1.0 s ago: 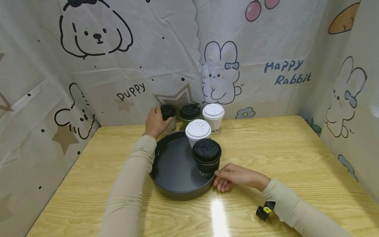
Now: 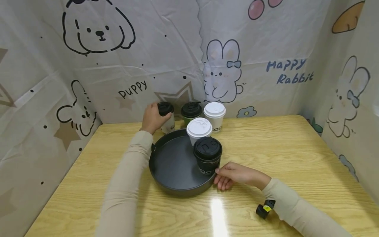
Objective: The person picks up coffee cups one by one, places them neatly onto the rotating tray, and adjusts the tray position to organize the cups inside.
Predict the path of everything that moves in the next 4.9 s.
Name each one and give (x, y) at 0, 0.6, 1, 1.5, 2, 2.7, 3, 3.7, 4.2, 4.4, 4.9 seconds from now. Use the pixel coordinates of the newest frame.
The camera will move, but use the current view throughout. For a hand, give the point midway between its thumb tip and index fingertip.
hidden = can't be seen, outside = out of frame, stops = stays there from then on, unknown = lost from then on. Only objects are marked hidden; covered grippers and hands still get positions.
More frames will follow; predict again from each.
white coffee cup with black lid: (166, 117) (164, 117) (162, 128) (174, 149) (183, 164) (186, 170) stops
left hand: (162, 109) (159, 106) (157, 117) (168, 138) (178, 155) (182, 165) (183, 165) (178, 160) (155, 152) (151, 155) (151, 157)

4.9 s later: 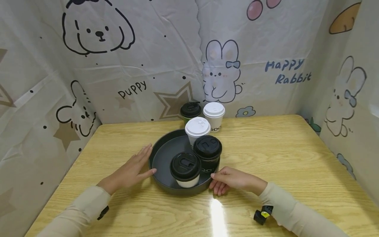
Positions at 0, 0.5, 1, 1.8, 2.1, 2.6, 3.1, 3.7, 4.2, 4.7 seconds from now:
white coffee cup with black lid: (186, 170) (191, 168) (196, 167) (198, 165) (199, 164) (204, 159) (207, 154) (207, 154) (208, 149) (207, 148)
black coffee cup with black lid: (208, 153) (208, 150) (207, 143) (207, 140) (207, 139) (203, 134) (198, 132) (198, 132) (193, 131) (191, 132)
white coffee cup with white lid: (197, 131) (194, 130) (190, 131) (188, 131) (187, 131) (181, 131) (175, 133) (175, 133) (170, 136) (169, 137)
left hand: (151, 157) (153, 160) (154, 166) unknown
right hand: (206, 180) (211, 175) (213, 169) (208, 180) (206, 182) (212, 171) (214, 165) (209, 177) (213, 169) (214, 166)

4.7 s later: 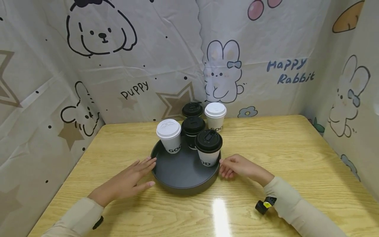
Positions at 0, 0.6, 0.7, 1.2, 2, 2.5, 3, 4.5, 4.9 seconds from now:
white coffee cup with white lid: (169, 136) (161, 129) stops
left hand: (153, 171) (162, 135) (168, 125) (191, 97) (189, 105) (191, 108) (190, 109) stops

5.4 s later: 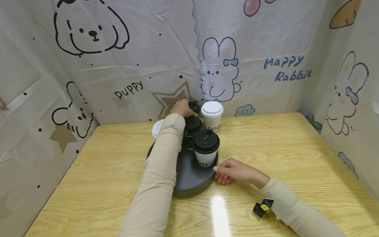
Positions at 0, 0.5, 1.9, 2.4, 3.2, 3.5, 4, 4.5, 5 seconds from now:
green coffee cup with black lid: (192, 109) (193, 109) (189, 97) (183, 91) (172, 110) (171, 128) (179, 154) (185, 167) (188, 167)
left hand: (189, 110) (189, 110) (186, 90) (178, 84) (168, 101) (168, 120) (179, 145) (187, 162) (189, 163)

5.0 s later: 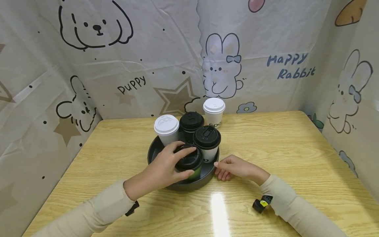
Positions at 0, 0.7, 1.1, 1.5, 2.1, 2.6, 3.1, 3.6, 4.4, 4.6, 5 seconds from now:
white coffee cup with black lid: (207, 144) (207, 144) (207, 144) (207, 144) (207, 142) (205, 133) (203, 131) (203, 131) (194, 125) stops
green coffee cup with black lid: (189, 163) (189, 162) (189, 162) (189, 162) (190, 162) (197, 158) (199, 156) (199, 157) (203, 148) stops
black coffee cup with black lid: (191, 126) (191, 126) (191, 126) (191, 126) (189, 127) (183, 127) (180, 128) (180, 128) (170, 131) stops
white coffee cup with white lid: (168, 130) (168, 130) (168, 130) (168, 130) (166, 133) (161, 138) (159, 140) (159, 140) (155, 150) stops
left hand: (191, 158) (190, 158) (164, 144) (149, 151) (150, 153) (154, 163) (151, 162) (147, 157) (145, 165) (145, 162) (146, 160)
right hand: (211, 167) (211, 168) (209, 171) (207, 175) (208, 174) (213, 164) (212, 165) (201, 180) (211, 165) (211, 165) (206, 176)

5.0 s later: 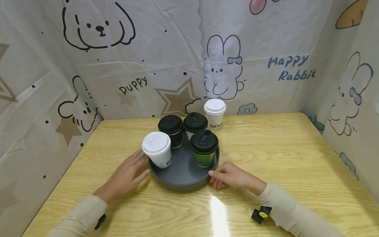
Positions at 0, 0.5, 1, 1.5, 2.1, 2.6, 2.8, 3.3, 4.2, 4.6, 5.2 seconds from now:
left hand: (147, 160) (146, 163) (146, 165) (142, 162) (144, 115) (176, 99) (185, 92) (210, 87) (213, 103) (214, 106) (212, 109)
right hand: (206, 176) (210, 170) (211, 167) stops

